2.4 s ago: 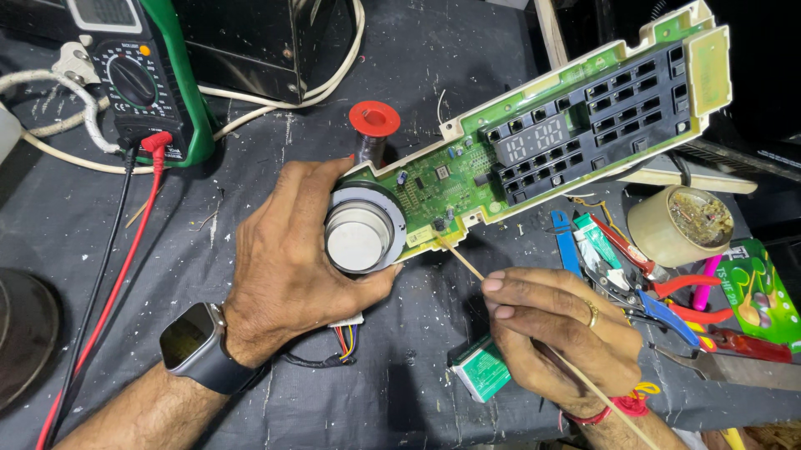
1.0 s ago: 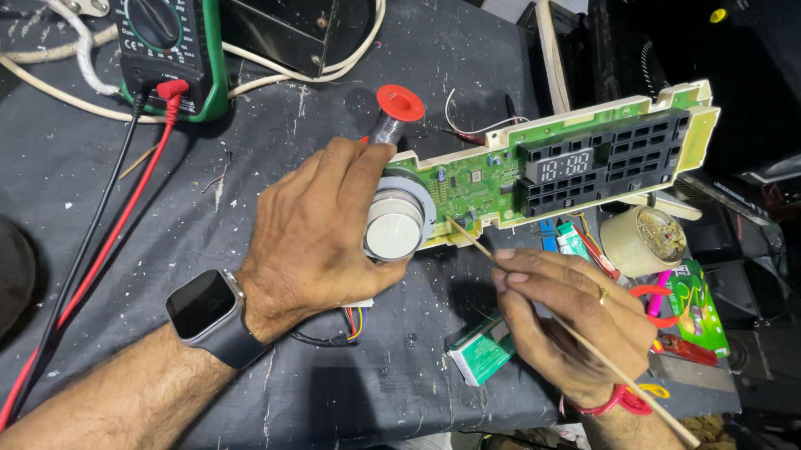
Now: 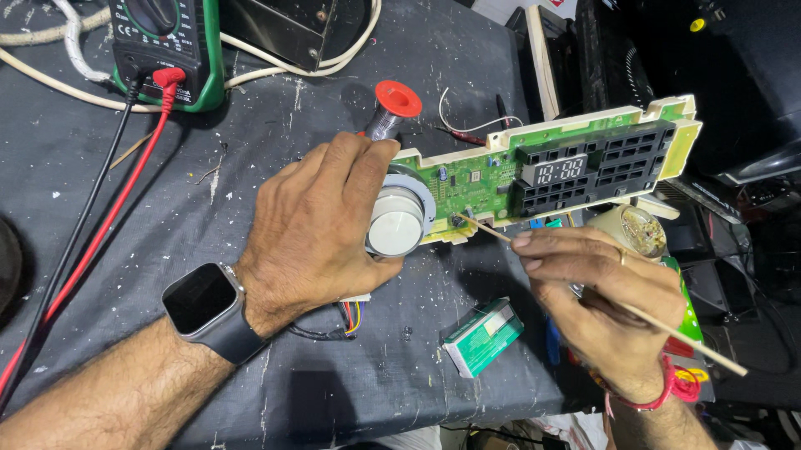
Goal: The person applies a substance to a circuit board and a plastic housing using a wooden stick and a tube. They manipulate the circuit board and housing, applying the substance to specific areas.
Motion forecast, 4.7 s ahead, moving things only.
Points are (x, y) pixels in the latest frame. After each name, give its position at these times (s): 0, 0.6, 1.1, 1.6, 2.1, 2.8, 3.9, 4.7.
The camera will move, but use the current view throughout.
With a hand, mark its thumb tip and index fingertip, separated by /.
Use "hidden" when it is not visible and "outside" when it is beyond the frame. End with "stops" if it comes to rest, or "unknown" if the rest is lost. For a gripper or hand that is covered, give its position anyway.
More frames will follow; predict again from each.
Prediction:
green circuit board in cream plastic housing: (482, 188) (478, 187) (477, 181) (451, 182) (413, 199) (403, 227) (372, 202) (393, 237)
thin wooden stick: (595, 291) (559, 325) (544, 338) (699, 330) (659, 283) (567, 274) (653, 260) (529, 253)
left hand: (391, 255)/(390, 146) (391, 243)/(390, 143) (395, 240)/(389, 144) (388, 247)/(373, 141) (363, 264)/(335, 169) (332, 287)/(326, 187) (320, 270)/(293, 171) (330, 309)/(317, 191)
right hand: (536, 271)/(537, 262) (511, 296)/(515, 295) (506, 309)/(512, 314) (638, 282)/(655, 287) (614, 241)/(636, 252) (503, 269)/(519, 270) (642, 255)/(645, 263) (475, 260)/(486, 258)

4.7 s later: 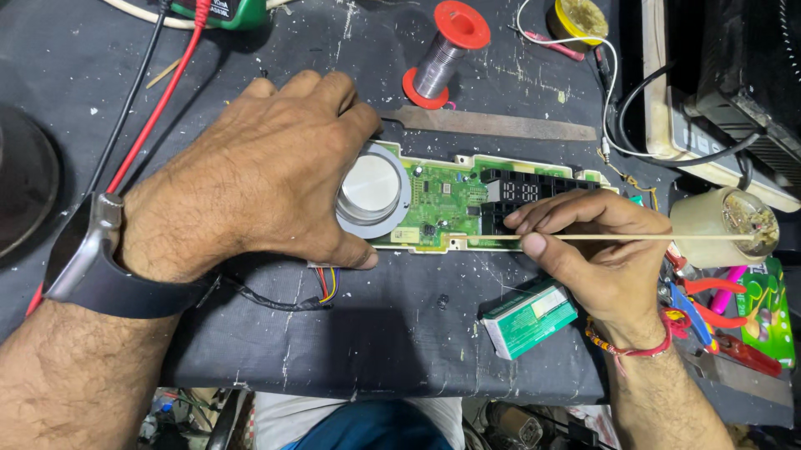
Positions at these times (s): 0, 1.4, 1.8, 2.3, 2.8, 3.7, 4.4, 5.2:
green circuit board in cream plastic housing: (436, 200) (437, 206) (437, 206) (437, 206) (437, 206) (437, 206) (448, 203) (458, 218)
thin wooden stick: (601, 236) (591, 241) (594, 239) (592, 237) (588, 239) (620, 272) (797, 236) (711, 422)
left hand: (356, 268)/(356, 135) (384, 275)/(420, 197) (384, 272)/(420, 193) (383, 268)/(422, 196) (391, 272)/(437, 165) (386, 266)/(429, 183) (389, 270)/(455, 120) (393, 279)/(408, 154)
right hand: (530, 237)/(543, 236) (528, 240)/(541, 241) (529, 238)/(546, 234) (529, 233)/(544, 232) (524, 232)/(536, 232) (539, 248)/(560, 245) (753, 197)/(778, 207) (704, 423)/(701, 407)

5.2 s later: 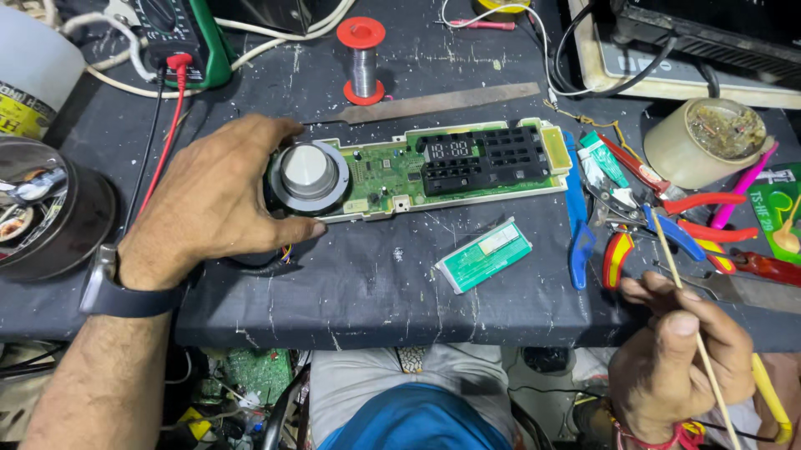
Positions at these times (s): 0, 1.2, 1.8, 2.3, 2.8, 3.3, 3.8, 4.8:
green circuit board in cream plastic housing: (386, 175) (382, 180) (362, 190) (417, 180) (431, 175) (435, 174) stops
thin wooden stick: (691, 323) (639, 143) (586, 333) (567, 318) (585, 299) (587, 295) (582, 294) (613, 281)
small green and white box: (483, 255) (483, 255) (483, 255) (483, 255) (483, 255) (483, 255) (469, 273) (472, 274)
left hand: (313, 229)/(294, 123) (281, 251)/(281, 202) (276, 243)/(270, 203) (336, 238)/(364, 210) (363, 250)/(386, 209) (371, 253)/(390, 216) (378, 253)/(394, 211) (391, 262)/(399, 216)
right hand: (681, 324)/(682, 310) (562, 181)/(614, 99) (560, 300)/(560, 276) (530, 300)/(527, 280) (538, 291)/(522, 275) (543, 288)/(525, 277) (542, 287)/(523, 285) (588, 271)/(560, 266)

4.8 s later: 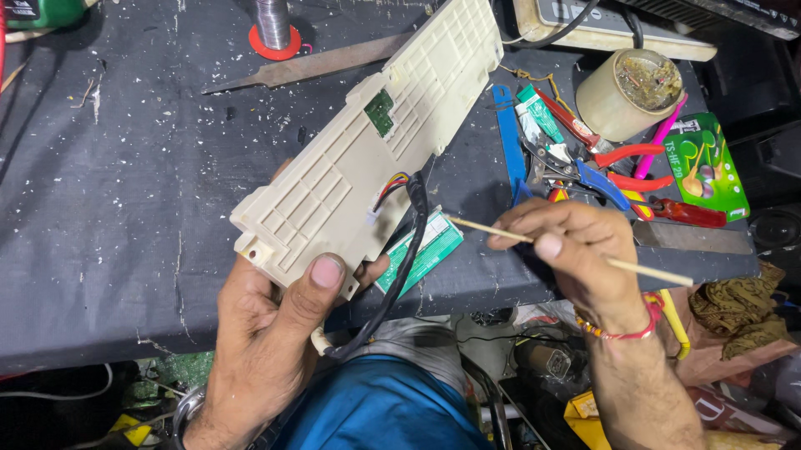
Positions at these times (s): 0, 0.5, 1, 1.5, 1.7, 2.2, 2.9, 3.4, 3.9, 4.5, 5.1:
green circuit board in cream plastic housing: (376, 150) (379, 155) (382, 153) (379, 156) (382, 157) (383, 157) (386, 155) (386, 153) (357, 143) (315, 119) (279, 96)
thin wooden stick: (566, 250) (530, 318) (531, 328) (514, 309) (521, 316) (503, 319) (466, 313) (501, 294) (536, 271) (526, 272) (535, 269)
small green and white box: (419, 254) (419, 254) (419, 254) (419, 254) (419, 254) (419, 254) (419, 254) (430, 238) (429, 239) stops
left hand: (327, 260)/(333, 199) (338, 266)/(319, 185) (341, 273)/(321, 189) (345, 275)/(342, 211) (350, 275)/(341, 209) (350, 282)/(326, 207) (351, 281)/(324, 199) (350, 278)/(321, 193) (283, 265)/(294, 198) (127, 204)/(93, 133) (191, 188)/(109, 56)
right hand: (541, 242)/(512, 238) (493, 289)/(480, 276) (501, 293)/(502, 281) (470, 267)/(483, 244) (472, 264)/(480, 260) (469, 255)/(469, 250) (460, 256)/(465, 246) (471, 239)/(482, 238) (484, 237)/(487, 238) (470, 242)/(478, 238) (473, 238)/(480, 236)

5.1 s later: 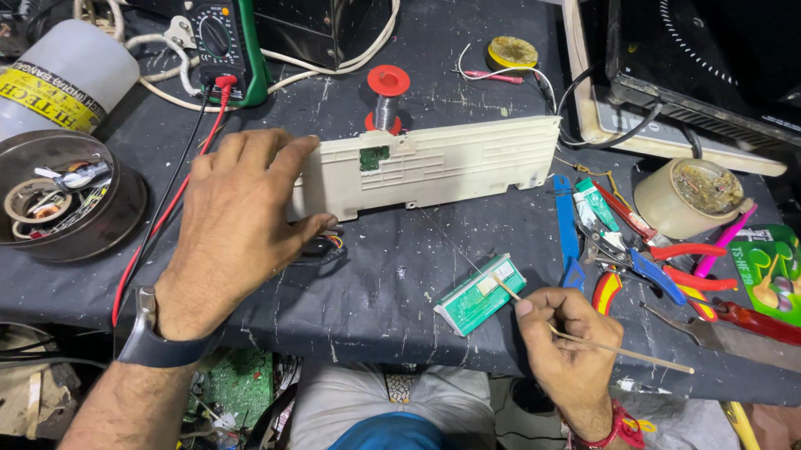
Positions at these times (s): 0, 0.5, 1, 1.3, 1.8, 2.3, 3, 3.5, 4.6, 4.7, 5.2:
thin wooden stick: (583, 341) (576, 338) (579, 342) (588, 347) (567, 353) (573, 346) (592, 311) (589, 309) (544, 340) (541, 339) (584, 346)
left hand: (328, 223)/(312, 141) (335, 233)/(315, 130) (353, 222)/(318, 115) (364, 212)/(331, 95) (495, 322)/(471, 285) (493, 326)/(471, 283) stops
right hand: (527, 303)/(533, 303) (525, 304)/(533, 302) (527, 305)/(534, 303) (529, 304)/(533, 305) (528, 307)/(538, 309) (539, 301)/(538, 291) (536, 294)/(526, 287) (545, 287)/(542, 284) (524, 300)/(531, 295) (528, 299)/(531, 291) (552, 299)/(561, 297)

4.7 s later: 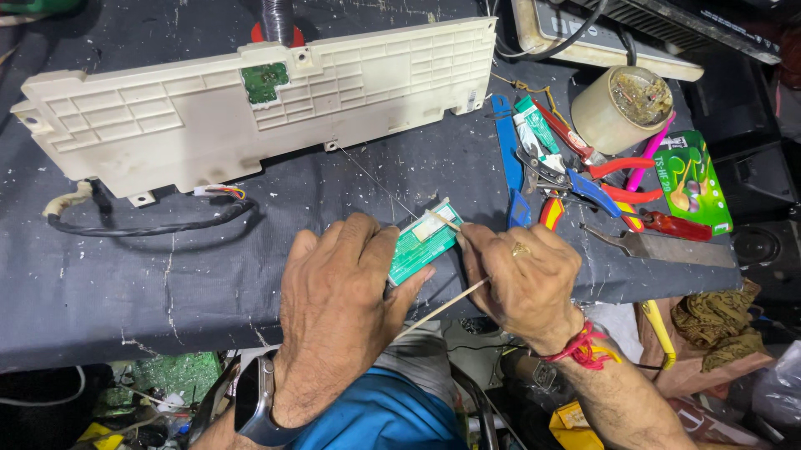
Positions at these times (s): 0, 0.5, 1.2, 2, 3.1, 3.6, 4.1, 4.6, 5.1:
green circuit board in cream plastic housing: (282, 106) (282, 106) (282, 106) (282, 106) (282, 106) (282, 106) (282, 106) (308, 115) (238, 119)
thin wooden stick: (483, 281) (529, 283) (443, 239) (509, 260) (611, 178) (541, 159) (490, 153) (482, 160) (482, 160)
small green and white box: (419, 243) (423, 241) (421, 240) (421, 239) (487, 205) stops
left hand: (426, 283)/(398, 236) (428, 282)/(396, 236) (432, 280)/(396, 232) (428, 278)/(393, 234) (247, 153)/(206, 56) (113, 12)/(93, 6) (144, 55)/(140, 68) (173, 162)/(139, 90) (159, 224)/(160, 214)
right hand: (467, 239)/(470, 231) (493, 237)/(502, 234) (461, 276)/(450, 243) (531, 287)/(526, 274) (613, 190)/(633, 192) (558, 167)/(565, 148) (504, 150)/(500, 141) (582, 144)/(580, 128) (579, 172)/(591, 161)

